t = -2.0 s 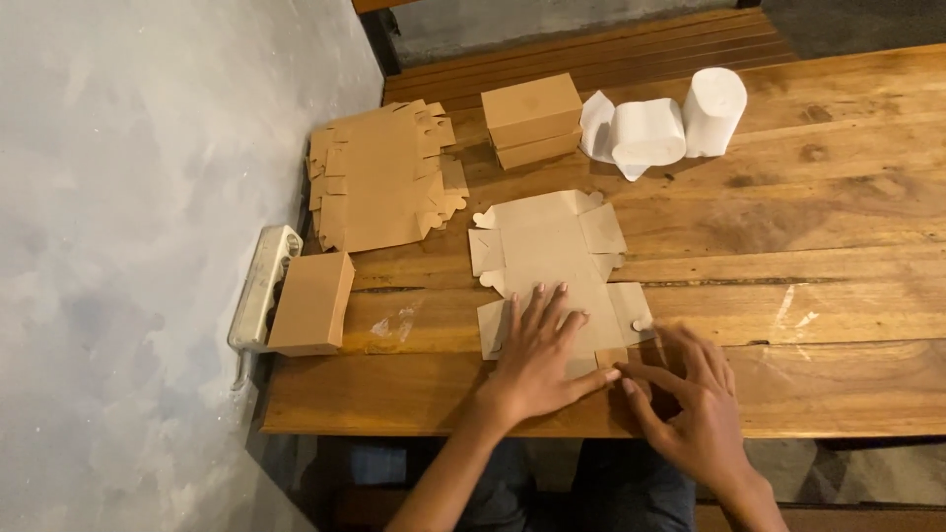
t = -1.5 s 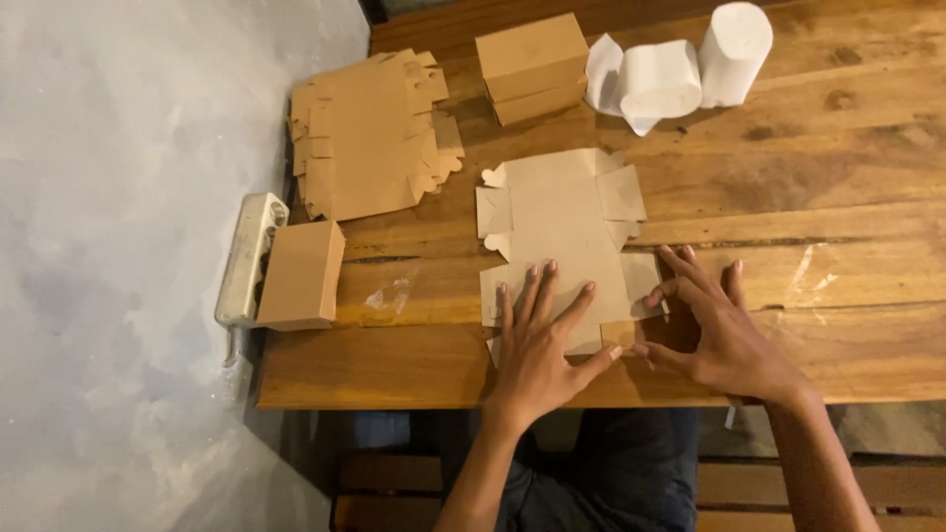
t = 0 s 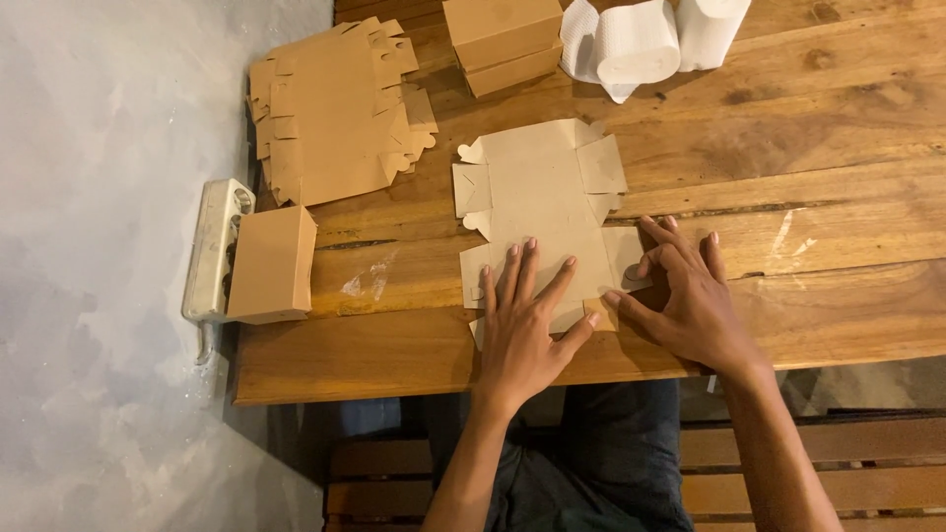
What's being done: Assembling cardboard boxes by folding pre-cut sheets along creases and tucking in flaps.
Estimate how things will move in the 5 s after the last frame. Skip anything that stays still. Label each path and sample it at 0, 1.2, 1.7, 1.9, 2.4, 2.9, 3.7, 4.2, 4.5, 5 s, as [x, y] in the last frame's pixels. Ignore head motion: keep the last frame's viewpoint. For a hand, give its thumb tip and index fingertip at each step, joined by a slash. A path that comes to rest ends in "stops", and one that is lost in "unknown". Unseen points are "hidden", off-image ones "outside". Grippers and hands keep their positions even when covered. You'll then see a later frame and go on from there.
right hand: [607, 305]/[640, 282] [607, 326]/[636, 292] [612, 310]/[635, 286] [610, 305]/[633, 285] [609, 320]/[631, 283] [581, 339]/[512, 320] [574, 335]/[518, 330] stops

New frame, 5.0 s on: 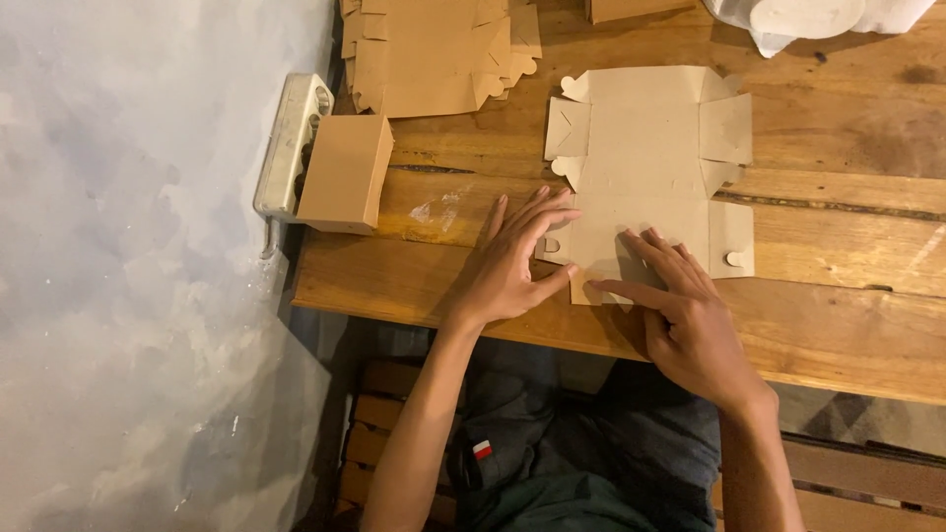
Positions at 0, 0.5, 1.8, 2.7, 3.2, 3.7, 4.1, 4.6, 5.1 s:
left hand: [578, 275]/[580, 215] [580, 308]/[581, 219] [580, 298]/[590, 240] [583, 285]/[567, 271] [595, 261]/[587, 244] [705, 327]/[677, 255] [702, 324]/[684, 246] stops
right hand: [652, 306]/[596, 290] [652, 306]/[595, 290] [686, 301]/[636, 272] [731, 269]/[747, 262] [681, 268]/[701, 256] [708, 266]/[710, 237] [700, 264]/[732, 156] [695, 241]/[729, 158] [707, 271]/[745, 154]

